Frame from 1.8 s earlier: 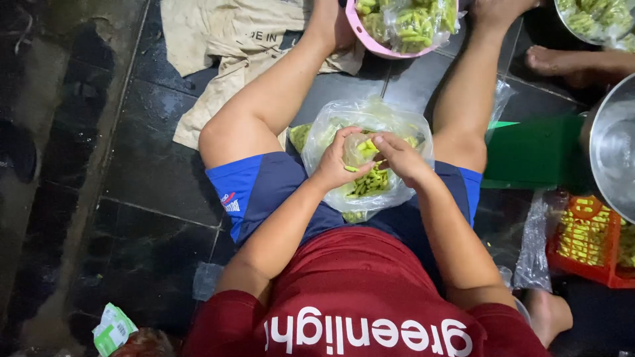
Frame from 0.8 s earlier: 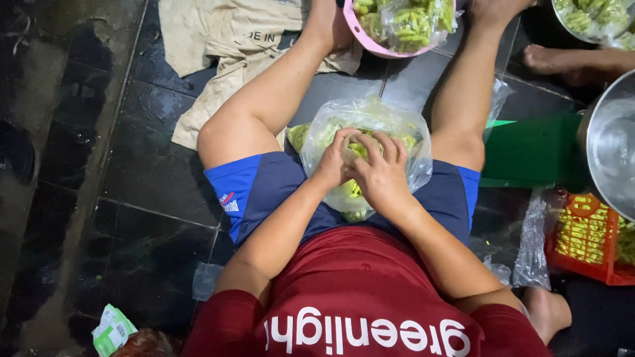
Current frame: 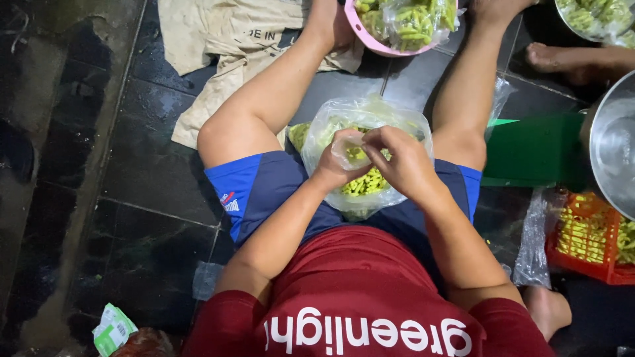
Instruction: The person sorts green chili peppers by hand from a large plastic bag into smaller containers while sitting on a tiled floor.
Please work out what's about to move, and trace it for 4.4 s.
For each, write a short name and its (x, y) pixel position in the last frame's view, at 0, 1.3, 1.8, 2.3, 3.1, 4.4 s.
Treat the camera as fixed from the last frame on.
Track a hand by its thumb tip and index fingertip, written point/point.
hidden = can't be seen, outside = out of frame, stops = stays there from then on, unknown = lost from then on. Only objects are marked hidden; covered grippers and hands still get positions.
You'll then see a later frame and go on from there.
left hand: (371, 174)/(355, 134) (370, 155)/(348, 114) (374, 162)/(358, 124) (373, 159)/(356, 129) (373, 161)/(356, 127) (354, 142)/(353, 134)
right hand: (364, 149)/(365, 141) (385, 181)/(381, 162) (373, 168)/(370, 143) (373, 143)/(364, 129) (375, 149)/(373, 132) (355, 192)/(349, 175)

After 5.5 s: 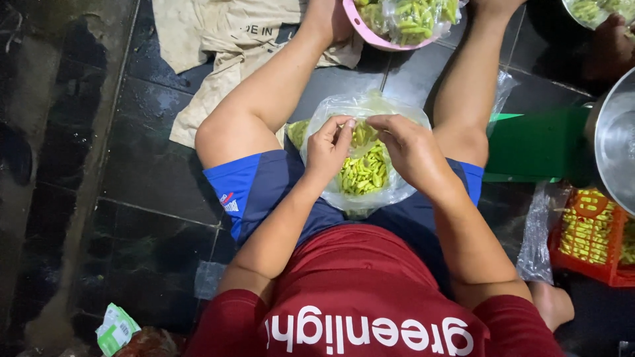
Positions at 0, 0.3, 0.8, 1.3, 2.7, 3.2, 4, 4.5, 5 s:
small clear plastic bag: (362, 136) (363, 137) (367, 137) (386, 131) (407, 117) (383, 168) (391, 209) (391, 218) (383, 221)
left hand: (350, 125)/(356, 122) (351, 127)/(356, 124) (356, 131)/(357, 124) (363, 147)/(370, 143) (374, 157)/(373, 165) (358, 138)/(371, 153) (388, 217)/(404, 183) (389, 224)/(402, 194) (381, 221)/(396, 193)
right hand: (380, 135)/(367, 121) (374, 128)/(376, 104) (384, 135)/(386, 121) (423, 125)/(436, 112) (382, 157)/(412, 122) (362, 159)/(357, 163) (383, 186)/(386, 185) (382, 193)/(385, 188) (377, 188)/(380, 193)

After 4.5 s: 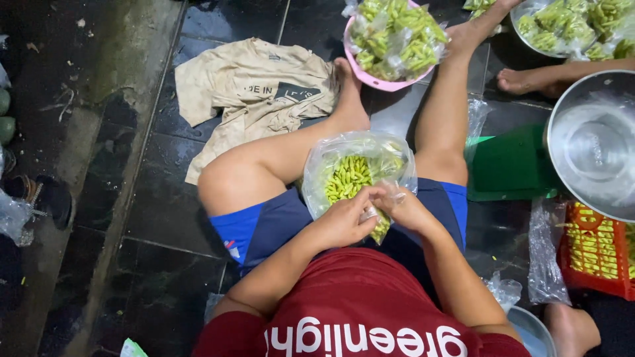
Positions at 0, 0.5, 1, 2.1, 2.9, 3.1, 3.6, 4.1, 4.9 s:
small clear plastic bag: (379, 223) (372, 226) (364, 232) (366, 198) (352, 196) (356, 199) (358, 202) (361, 203) hidden
left hand: (374, 223)/(381, 194) (365, 220)/(376, 194) (355, 223)/(364, 194) (352, 199)/(363, 171) (349, 192)/(342, 155) (354, 195)/(356, 163) (364, 185)/(364, 177) (352, 191)/(356, 189) (319, 169)/(315, 156)
right hand: (372, 206)/(374, 201) (365, 200)/(369, 205) (362, 206)/(360, 202) (361, 184)/(361, 179) (349, 195)/(354, 176) (351, 196)/(359, 172) (364, 182)/(370, 181) (363, 207)/(360, 186) (492, 78)/(526, 68)

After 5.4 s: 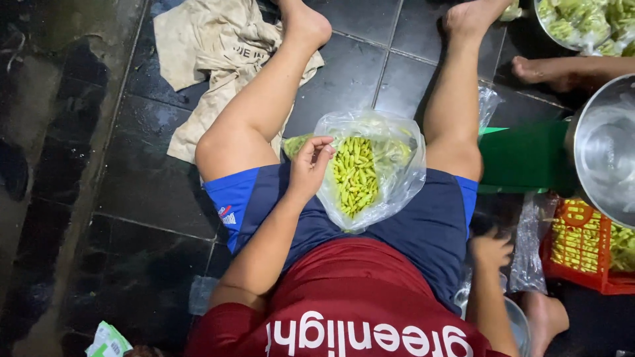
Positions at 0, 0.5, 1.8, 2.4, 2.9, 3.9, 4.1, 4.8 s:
small clear plastic bag: (529, 248) (532, 241) (422, 111) (438, 161) (405, 168) (407, 177) (393, 173) (382, 183)
left hand: (329, 151)/(331, 142) (327, 150)/(329, 141) (368, 201)/(370, 192) (341, 175)/(350, 139) (364, 185)/(361, 181) (372, 221)/(367, 198) (360, 194)/(361, 196) (348, 188)/(344, 173)
right hand: (473, 231)/(497, 227) (508, 231)/(537, 242) (407, 147)/(415, 140) (396, 157)/(391, 160) (357, 206)/(374, 171) (395, 185)/(391, 174) (366, 210)/(370, 187) (360, 204)/(370, 182)

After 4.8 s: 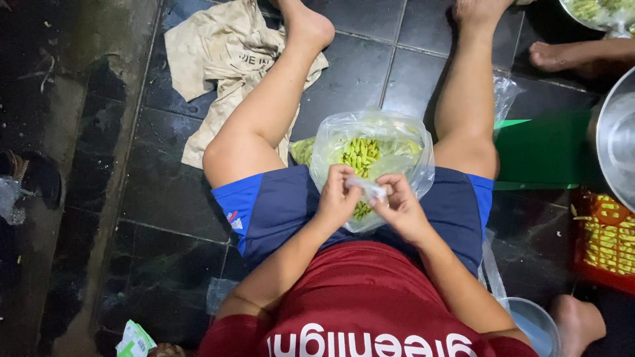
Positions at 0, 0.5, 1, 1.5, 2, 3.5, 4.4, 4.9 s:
small clear plastic bag: (369, 187) (374, 182) (366, 185) (342, 165) (347, 170) (358, 175) stops
left hand: (356, 187)/(351, 172) (365, 186)/(366, 175) (374, 198)/(372, 154) (362, 169)/(334, 133) (367, 181)/(345, 144) (378, 189)/(360, 146) (378, 188)/(355, 146) (377, 187)/(368, 159)
right hand: (368, 204)/(378, 180) (382, 191)/(387, 180) (368, 197)/(365, 181) (348, 165)/(350, 139) (369, 179)/(370, 165) (366, 174)/(359, 172) (374, 170)/(374, 155) (373, 167)/(375, 156)

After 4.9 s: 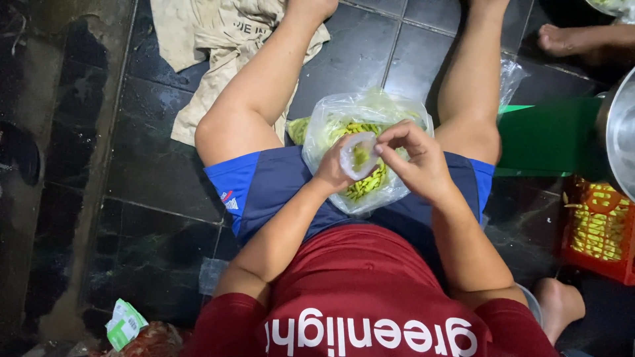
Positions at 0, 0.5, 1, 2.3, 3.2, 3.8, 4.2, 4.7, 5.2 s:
small clear plastic bag: (359, 156) (346, 127) (359, 131) (366, 149) (362, 146) stops
left hand: (375, 170)/(367, 140) (355, 145)/(347, 129) (354, 148)/(345, 123) (360, 147)/(359, 142) (347, 147)/(344, 134) (351, 143)/(347, 134) stops
right hand: (376, 149)/(379, 138) (375, 175)/(372, 162) (354, 170)/(350, 150) (374, 145)/(375, 124) (370, 146)/(372, 140) (371, 167)/(370, 165) (361, 196)/(358, 170) (375, 182)/(372, 177) (370, 151)/(367, 152)

